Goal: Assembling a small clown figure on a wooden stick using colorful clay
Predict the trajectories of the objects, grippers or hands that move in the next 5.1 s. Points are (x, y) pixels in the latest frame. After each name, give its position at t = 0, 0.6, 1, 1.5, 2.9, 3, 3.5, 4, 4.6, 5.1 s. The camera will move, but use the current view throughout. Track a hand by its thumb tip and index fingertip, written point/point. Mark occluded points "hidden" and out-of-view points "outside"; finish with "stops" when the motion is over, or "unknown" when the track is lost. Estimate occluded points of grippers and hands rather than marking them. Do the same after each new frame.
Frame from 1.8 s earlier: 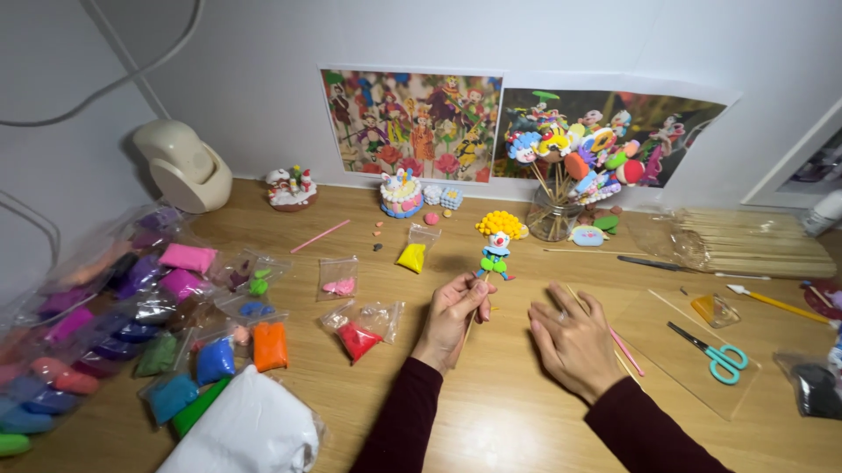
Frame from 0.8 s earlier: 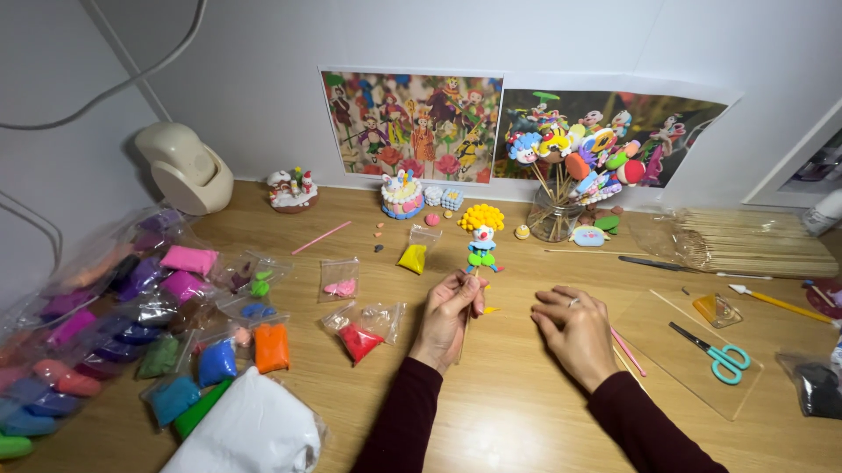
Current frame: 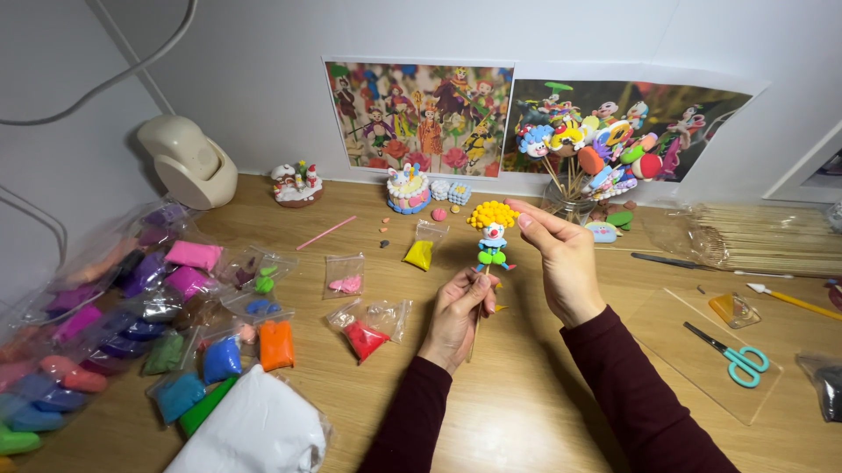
clay clown figure on wooden stick: (492, 248) (494, 249) (493, 247) (487, 245) (497, 247) (490, 244) (509, 266) (513, 271) (503, 254) (510, 254)
left hand: (486, 274)/(493, 279) (488, 275)/(495, 279) (488, 274)/(496, 278) (488, 273)/(499, 276) (489, 276)/(498, 278) (486, 274)/(497, 278) (493, 295)/(501, 306) (496, 298)/(502, 311) (497, 284)/(506, 295) (500, 287)/(507, 301)
right hand: (519, 216)/(511, 202) (528, 234)/(516, 208) (531, 241)/(521, 203) (546, 246)/(546, 206) (534, 293)/(540, 303) (535, 290)/(541, 305) (530, 313)/(524, 311) (529, 316)/(519, 311) (531, 312)/(528, 303) (618, 309)/(619, 311)

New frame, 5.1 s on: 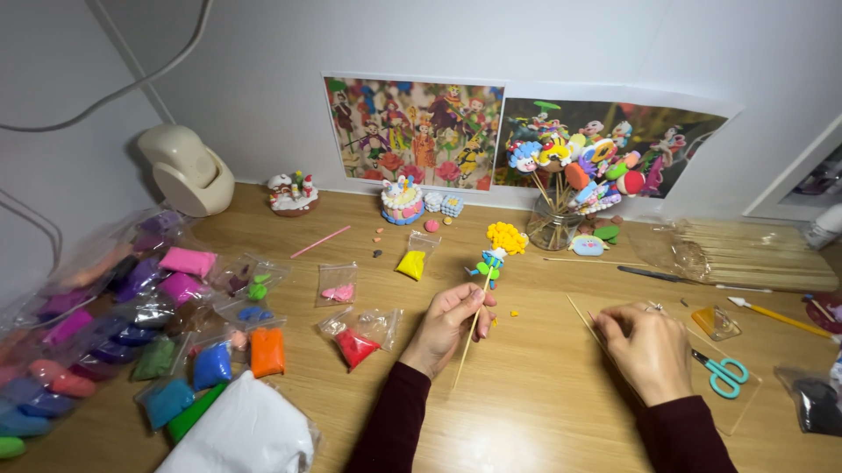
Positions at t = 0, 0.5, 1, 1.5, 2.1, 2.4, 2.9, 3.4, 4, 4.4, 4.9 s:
clay clown figure on wooden stick: (493, 260) (490, 261) (486, 262) (493, 264) (509, 271) (515, 276) stops
metal tweezers: (651, 275) (651, 275) (651, 275) (649, 273) (617, 252) (587, 264) stops
left hand: (482, 293)/(490, 308) (482, 293)/(490, 306) (481, 293)/(489, 305) (486, 294)/(493, 308) (494, 300)/(503, 317) (501, 304)/(511, 319) stops
right hand: (601, 318)/(602, 319) (617, 335)/(609, 338) (784, 295)/(790, 305) (678, 277)/(674, 279) (602, 270)/(603, 262) (570, 273)/(577, 269) stops

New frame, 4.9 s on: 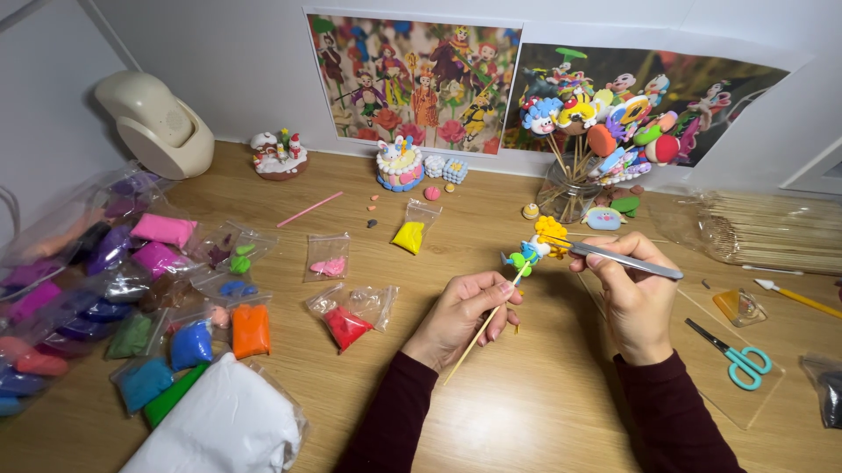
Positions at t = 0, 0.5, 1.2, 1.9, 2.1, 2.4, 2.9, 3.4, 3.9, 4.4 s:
clay clown figure on wooden stick: (529, 255) (529, 253) (524, 247) (517, 243) stops
metal tweezers: (617, 258) (620, 256) (662, 265) (607, 260) (603, 250) (601, 251) (577, 243) (577, 242) (587, 252) (592, 257)
left hand: (510, 286)/(517, 299) (511, 286)/(518, 299) (507, 280)/(515, 296) (505, 278)/(512, 295) (501, 275)/(510, 289) stops
right hand: (587, 255)/(596, 256) (589, 253)/(601, 256) (646, 268)/(644, 274) (606, 257)/(593, 240) (615, 263)/(605, 238) (599, 261)/(603, 223) (589, 252)/(576, 244) (590, 250)/(574, 244) (590, 253)/(581, 245) (588, 260)/(582, 249)

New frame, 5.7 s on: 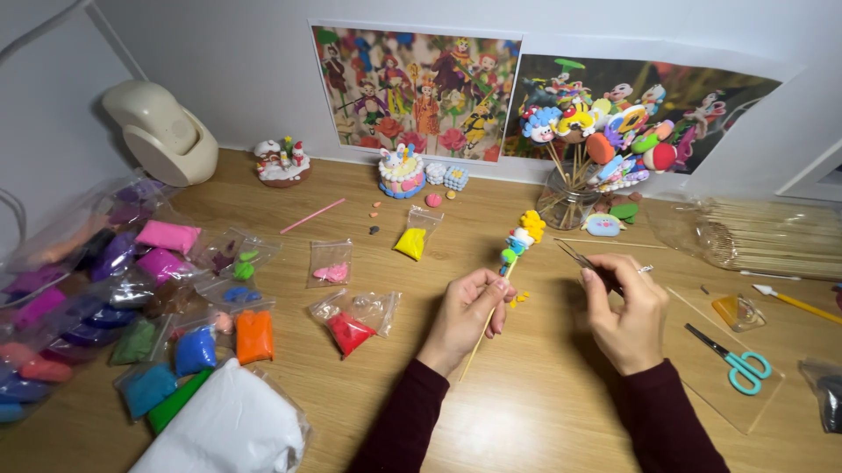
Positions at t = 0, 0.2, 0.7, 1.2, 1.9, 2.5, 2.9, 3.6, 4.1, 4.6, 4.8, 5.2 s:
metal tweezers: (592, 267) (581, 263) (581, 260) (579, 260) (581, 260) (601, 270) (571, 301) (578, 312) stops
pink clay sculpting tool: hidden hidden hidden hidden hidden hidden (625, 336) (625, 336) (622, 350) (607, 274) (616, 268) (691, 262)
right hand: (590, 270)/(586, 264) (584, 265)/(579, 260) (581, 265)/(577, 261) (582, 264)/(577, 262) (582, 262)/(578, 260) (606, 278)/(605, 274) (573, 309)/(572, 303) (698, 306)/(693, 302) (622, 304)/(623, 293) (629, 248)/(628, 246) (636, 253)/(639, 251) (649, 266)/(641, 267)

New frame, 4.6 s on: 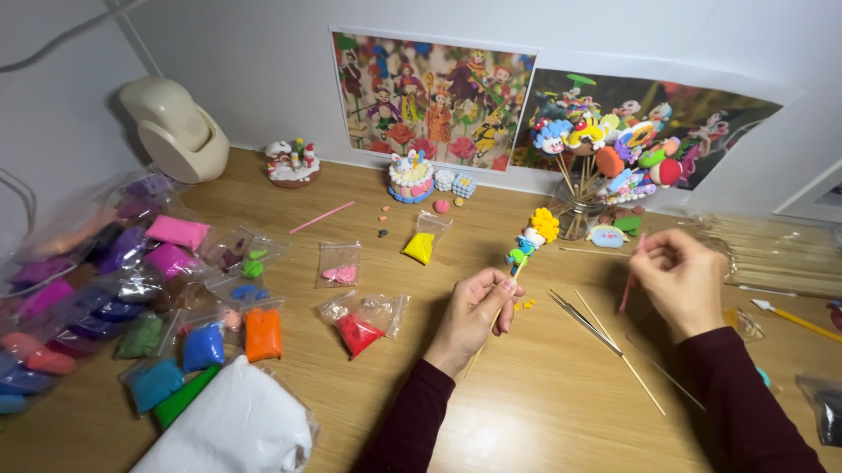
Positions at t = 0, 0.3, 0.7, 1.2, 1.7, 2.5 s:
clay clown figure on wooden stick: (524, 247) (528, 251) (541, 256) (549, 265) stops
pink clay sculpting tool: (631, 276) (639, 272) (716, 265) (780, 253) (777, 238) (781, 235)
left hand: (515, 282)/(520, 297) (519, 285)/(524, 299) (530, 289)/(532, 306) (535, 298)/(543, 310) stops
right hand: (637, 258)/(636, 255) (643, 262)/(647, 260) (657, 275)/(649, 277) (614, 283)/(612, 277) (610, 277)/(604, 276) (607, 276)/(599, 274)

